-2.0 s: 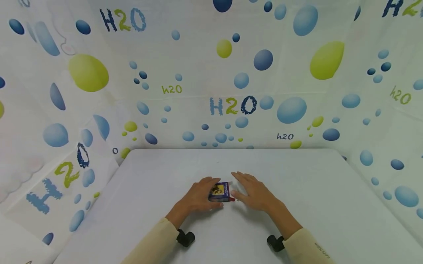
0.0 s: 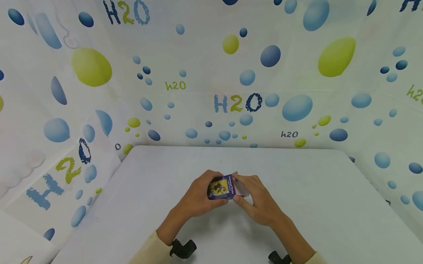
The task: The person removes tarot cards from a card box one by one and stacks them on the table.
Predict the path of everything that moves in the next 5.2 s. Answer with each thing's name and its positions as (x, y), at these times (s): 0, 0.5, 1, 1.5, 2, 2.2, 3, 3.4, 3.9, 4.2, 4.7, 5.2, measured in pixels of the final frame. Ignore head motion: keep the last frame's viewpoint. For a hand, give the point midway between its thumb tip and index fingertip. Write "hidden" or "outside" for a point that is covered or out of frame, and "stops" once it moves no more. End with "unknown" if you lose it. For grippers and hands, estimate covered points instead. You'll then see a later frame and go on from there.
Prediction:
blue tarot card box: (221, 187) (223, 194) (226, 198) (227, 197) (228, 197) (228, 196) (226, 196) (225, 196) (223, 195) (222, 195) (218, 192) (217, 191)
left hand: (220, 188) (222, 195) (225, 198) (226, 199) (228, 198) (228, 198) (229, 197) (227, 195) (226, 195) (225, 196) (222, 193) (220, 191)
right hand: (228, 186) (233, 189) (236, 190) (235, 193) (237, 194) (238, 194) (237, 195) (236, 193) (237, 188) (238, 188) (240, 186) (242, 185)

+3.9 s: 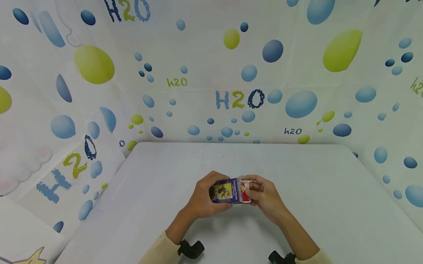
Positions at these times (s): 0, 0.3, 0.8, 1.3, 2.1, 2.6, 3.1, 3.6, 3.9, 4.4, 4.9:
blue tarot card box: (223, 191) (222, 191) (219, 188) (217, 187) (217, 184) (217, 184) (215, 182) (217, 184) (218, 186) stops
left hand: (226, 191) (226, 192) (223, 189) (221, 187) (219, 184) (219, 184) (218, 181) (220, 184) (221, 186) stops
right hand: (237, 185) (238, 184) (241, 182) (243, 181) (246, 182) (248, 183) (250, 183) (247, 185) (245, 187) stops

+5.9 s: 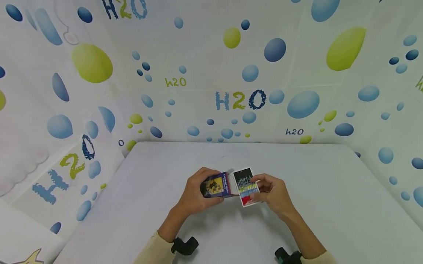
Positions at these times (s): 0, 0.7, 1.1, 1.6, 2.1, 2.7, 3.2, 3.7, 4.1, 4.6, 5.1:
blue tarot card box: (215, 186) (213, 184) (213, 183) (213, 184) (214, 184) (217, 186) (218, 188) (221, 191) stops
tarot card with black sky and red figure: (247, 187) (249, 186) (247, 192) (247, 199) (250, 200) (247, 210) stops
left hand: (217, 186) (215, 184) (215, 183) (216, 184) (217, 184) (219, 186) (221, 188) (223, 191) stops
right hand: (244, 188) (247, 186) (244, 190) (243, 197) (243, 199) (245, 181) (239, 180) (233, 185) (232, 187) stops

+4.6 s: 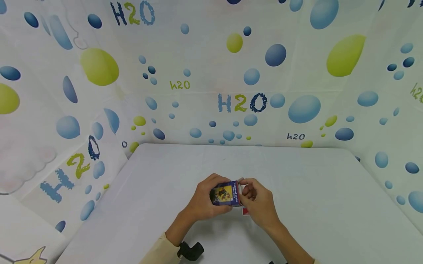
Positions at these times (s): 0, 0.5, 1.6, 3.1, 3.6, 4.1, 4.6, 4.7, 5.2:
blue tarot card box: (224, 194) (225, 194) (223, 192) (217, 185) (216, 184) (215, 183) (216, 185) (217, 186) (220, 189)
left hand: (227, 195) (227, 194) (225, 192) (219, 185) (217, 184) (217, 182) (219, 185) (219, 185) (223, 190)
right hand: (234, 190) (236, 190) (239, 185) (245, 184) (247, 184) (247, 185) (248, 186) (248, 187) (245, 191)

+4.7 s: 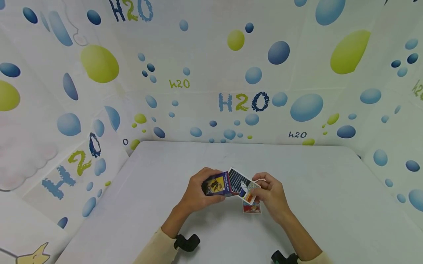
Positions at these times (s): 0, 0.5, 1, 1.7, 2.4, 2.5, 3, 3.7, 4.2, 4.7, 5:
tarot card with dark stripes and white figure: (244, 186) (245, 192) (246, 196) (246, 192) (255, 186) (256, 186) (254, 189) (249, 194) (250, 196) stops
left hand: (219, 184) (222, 188) (223, 192) (221, 190) (219, 186) (218, 185) (216, 183) stops
right hand: (247, 186) (244, 189) (243, 191) (246, 190) (254, 186) (255, 186) (253, 187) (249, 193) (248, 194) stops

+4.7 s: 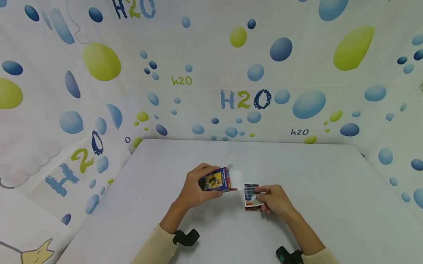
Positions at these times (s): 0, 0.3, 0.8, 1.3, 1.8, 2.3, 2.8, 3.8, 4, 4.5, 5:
blue tarot card box: (214, 180) (214, 180) (215, 180) (214, 181) (214, 180) (217, 184) (222, 188) (231, 194) (231, 194) (229, 192) (227, 191)
tarot card with dark stripes and white figure: (253, 196) (253, 196) (253, 197) (253, 197) (252, 198) (254, 204) stops
left hand: (217, 180) (217, 180) (217, 180) (217, 181) (216, 180) (219, 183) (225, 189) (234, 196) (234, 195) (232, 193) (230, 191)
right hand: (251, 194) (250, 195) (250, 195) (249, 194) (249, 194) (251, 187) (249, 179) (241, 189) (241, 188) (242, 184) (243, 183)

